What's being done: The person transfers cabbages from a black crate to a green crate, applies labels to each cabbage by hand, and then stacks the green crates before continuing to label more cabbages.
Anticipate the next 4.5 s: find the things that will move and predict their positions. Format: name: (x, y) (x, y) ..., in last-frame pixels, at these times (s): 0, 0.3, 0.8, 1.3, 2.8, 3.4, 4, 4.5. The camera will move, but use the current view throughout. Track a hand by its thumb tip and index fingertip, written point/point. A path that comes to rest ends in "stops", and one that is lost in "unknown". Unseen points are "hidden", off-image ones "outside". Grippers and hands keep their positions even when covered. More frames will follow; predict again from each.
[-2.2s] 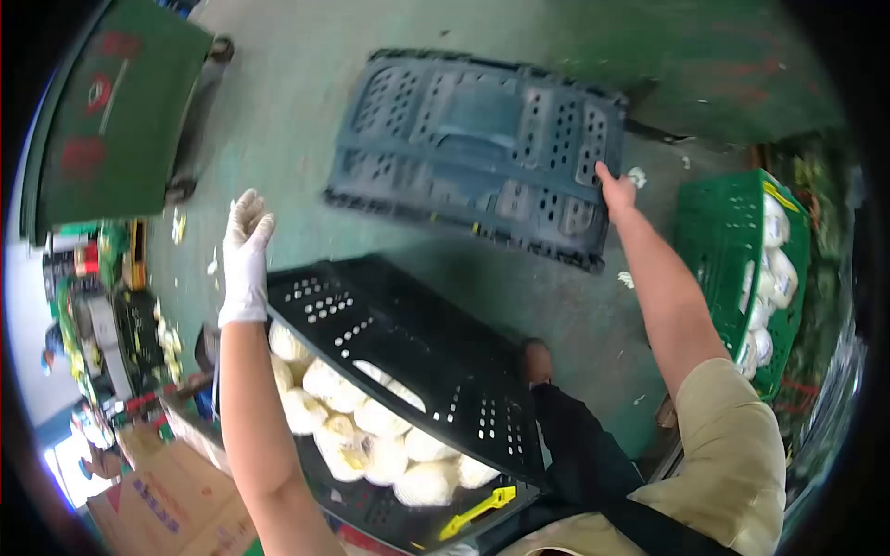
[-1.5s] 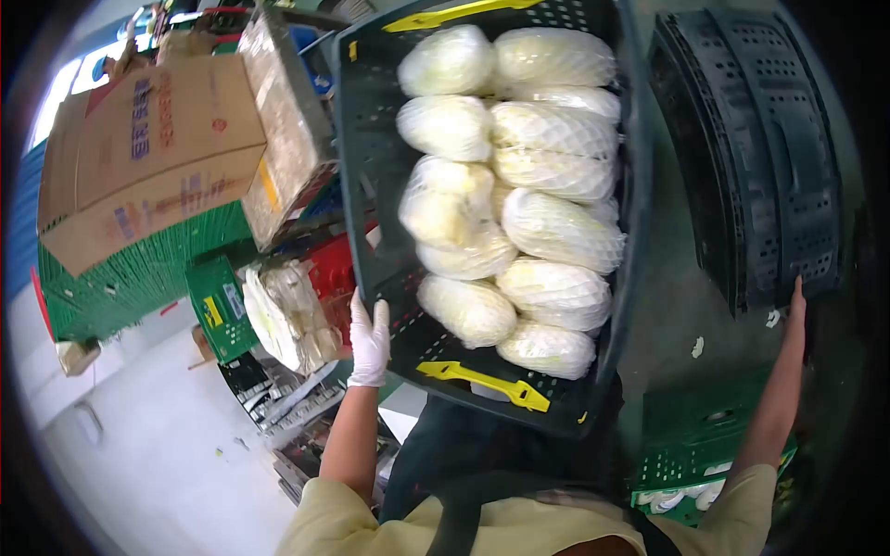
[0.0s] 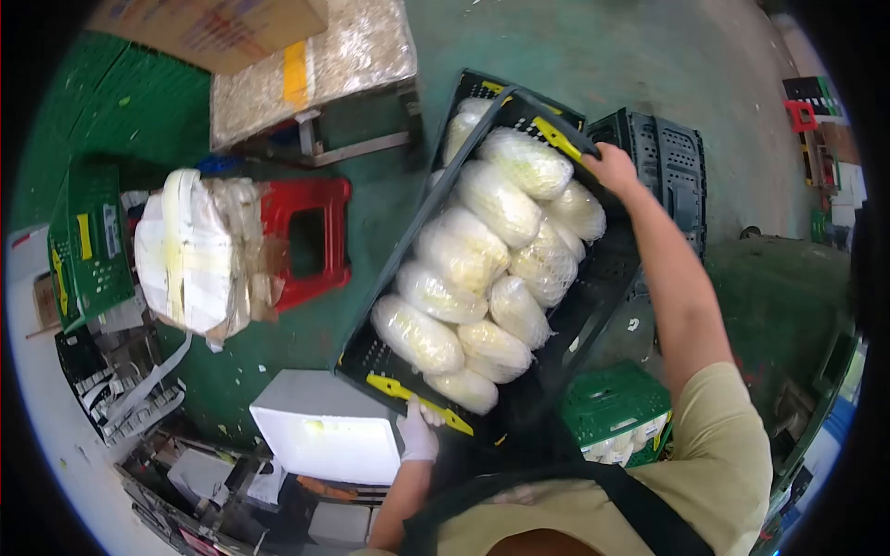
black cabbage crate with yellow latches: (489, 271) (474, 312) (406, 385) (286, 529) (120, 386) stops
wrapped napa cabbage: (416, 334) (416, 334) (416, 334) (416, 334) hidden hidden (49, 225) (62, 219)
wide wrapped napa cabbage: (463, 250) (463, 250) (463, 250) (463, 250) (169, 155) hidden (107, 198) (96, 198)
left hand: (413, 394)/(420, 408) (352, 411)/(354, 426) (239, 484)/(247, 492) (151, 544)/(153, 547) unknown
right hand: (584, 159)/(593, 154) (615, 207)/(623, 215) (728, 246)/(734, 268) unknown

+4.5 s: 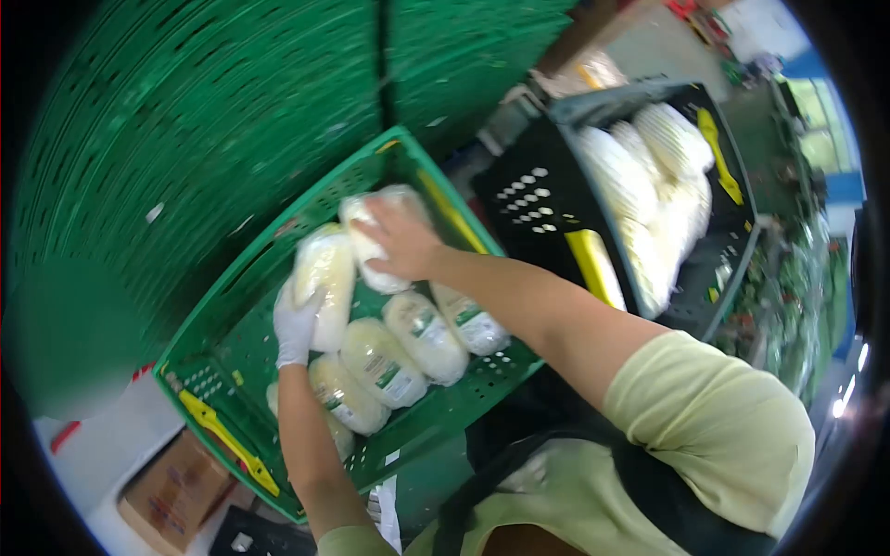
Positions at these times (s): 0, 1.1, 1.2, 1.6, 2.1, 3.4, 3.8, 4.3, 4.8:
wide wrapped napa cabbage: (385, 236) (406, 243) stops
wrapped napa cabbage: (615, 174) (633, 175) (667, 162) (234, 395) (227, 335) (237, 346) stops
wrapped napa cabbage: (640, 153) (661, 120) (686, 115) (475, 204) (280, 319) stops
wrapped napa cabbage: (673, 139) (673, 139) (673, 139) (673, 139) (673, 139) (681, 136) (428, 266) (276, 441) (265, 444)
wrapped napa cabbage with label: (334, 434) (334, 434) (334, 434) (334, 434) (334, 434) (334, 434) (290, 414) (291, 425) (305, 427)
left hand: (322, 292)/(296, 277) (625, 176)/(644, 161) (665, 183)/(671, 138) (345, 451)/(167, 390) (242, 342)/(194, 324) (381, 446)/(347, 440) (316, 435)/(265, 428) (348, 465)/(306, 453) (292, 483)/(245, 478)
right hand: (369, 266)/(354, 223) (729, 131)/(719, 104) (758, 126)/(747, 97) (535, 60)/(485, 72) (250, 295)/(271, 251) (710, 142)/(704, 114) (586, 500)/(367, 203) (207, 445)/(221, 399) (272, 436)/(256, 401)

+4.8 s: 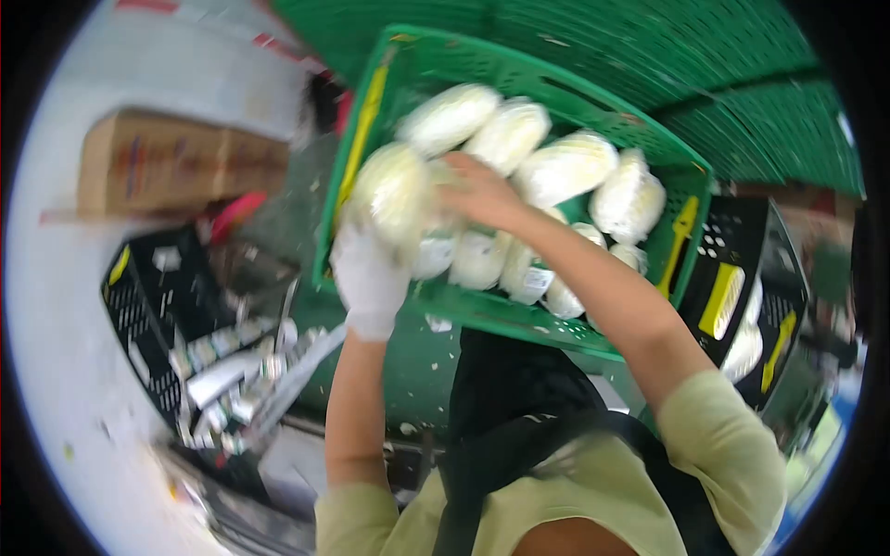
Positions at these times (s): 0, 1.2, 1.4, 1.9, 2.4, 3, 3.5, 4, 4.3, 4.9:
long strip of sticker labels: (234, 378) (243, 432) (241, 450) (324, 446) (408, 336) (408, 281) (449, 295) (445, 275) (464, 287) (517, 291)
green and white sticker label: hidden hidden hidden hidden (505, 150) (438, 120) (445, 114) stops
green and white sticker label: hidden hidden hidden hidden hidden hidden (455, 270) (502, 143) stops
green and white sticker label: hidden hidden hidden hidden hidden hidden hidden hidden (486, 245) (594, 187)
left hand: (395, 246)/(364, 198) (244, 449)/(245, 447) (247, 476)/(248, 479) (329, 493)/(310, 471) (419, 378)/(424, 355) (419, 291)/(423, 280) (443, 284)/(440, 285) (460, 316)/(458, 293) (481, 313)/(476, 271) (518, 321)/(521, 313)
right hand: (439, 192)/(446, 158) (492, 332)/(494, 316) (319, 444)/(308, 421) (324, 503)/(325, 495) (546, 128)/(545, 132) (451, 148)/(438, 113) (484, 268)/(487, 257) (506, 139)/(523, 114) (514, 239)/(510, 213) (625, 177)/(624, 178)

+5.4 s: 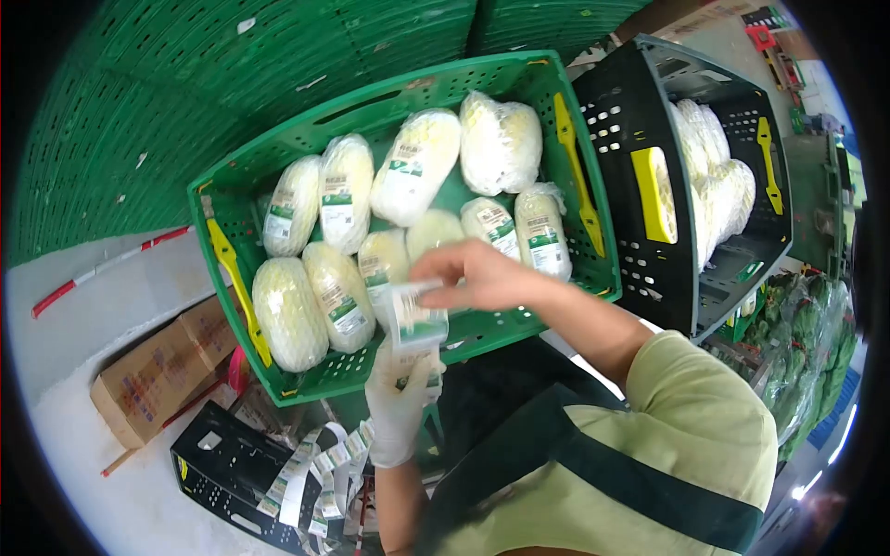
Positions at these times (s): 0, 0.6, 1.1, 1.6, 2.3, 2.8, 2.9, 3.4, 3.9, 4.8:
long strip of sticker labels: (417, 334) (467, 313) (414, 349) (383, 440) (350, 454) (366, 471) (393, 471) (481, 483) (567, 410) (594, 417)
green and white sticker label: (417, 306) (520, 157) (506, 149) stops
green and white sticker label: hidden hidden hidden (378, 426) (289, 326) stops
left hand: (428, 365)/(408, 332) (466, 355)/(466, 347) (429, 385)/(423, 374) (385, 439)/(379, 433) (376, 485)/(367, 472) (389, 500)/(380, 485) (408, 501)/(400, 485) (365, 346)/(358, 313) (436, 320)/(422, 285) (583, 290)/(575, 265)
right hand: (427, 309)/(418, 286) (540, 127)/(538, 125) (496, 191)/(504, 156) (378, 442)/(373, 430) (303, 309)/(294, 268) (387, 407)/(381, 368) (410, 480)/(387, 435) (490, 495)/(480, 480) (577, 424)/(564, 408) (606, 421)/(605, 401)

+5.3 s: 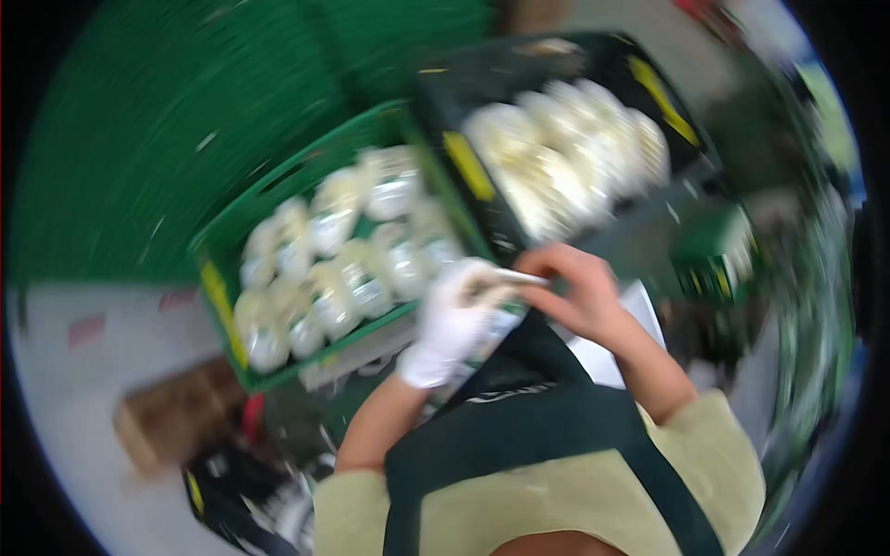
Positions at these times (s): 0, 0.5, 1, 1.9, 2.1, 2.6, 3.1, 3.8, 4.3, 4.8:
long strip of sticker labels: (508, 292) (475, 390) (486, 417) (426, 422) (445, 462) outside (373, 521) (495, 532) (491, 553) (444, 553)
left hand: (511, 289)/(509, 285) (728, 120)/(717, 115) (609, 306)/(580, 279) (438, 495)/(432, 493) (473, 531)/(472, 534) outside (470, 501)/(460, 525) (497, 546)/(488, 546) (527, 539)/(515, 542) (513, 554)/(487, 533)
right hand: (525, 292)/(529, 274) (721, 84)/(706, 75) (616, 218)/(616, 203) (538, 36)/(501, 44) (433, 88)/(406, 99) (187, 315)/(178, 321) outside unknown

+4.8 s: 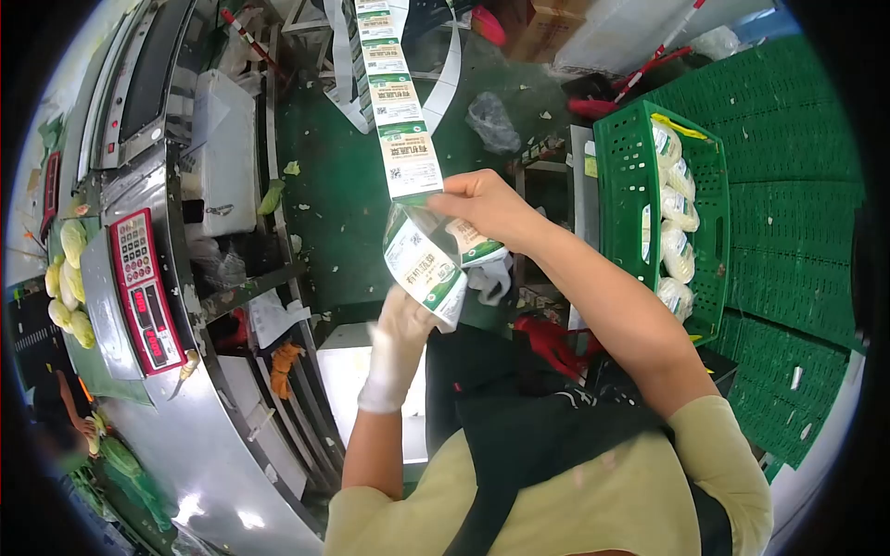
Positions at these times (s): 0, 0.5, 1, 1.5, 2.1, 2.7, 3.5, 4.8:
long strip of sticker labels: (410, 174) (432, 159) (416, 142) (425, 142) (422, 135) (452, 104) (553, 152) (676, 445)
left hand: (380, 315)/(427, 273) (406, 218)/(407, 203) (398, 204)/(399, 188) (408, 201)/(410, 181) (406, 194)/(413, 179) (395, 195)/(411, 195) (542, 177)/(536, 184) (675, 434)/(672, 430)
right hand: (429, 205)/(421, 204) (453, 191)/(444, 184) (432, 189)/(444, 186) (457, 173)/(470, 171) (436, 179)/(441, 170) (471, 144)/(472, 133) (622, 182)/(616, 186) (683, 452)/(686, 451)

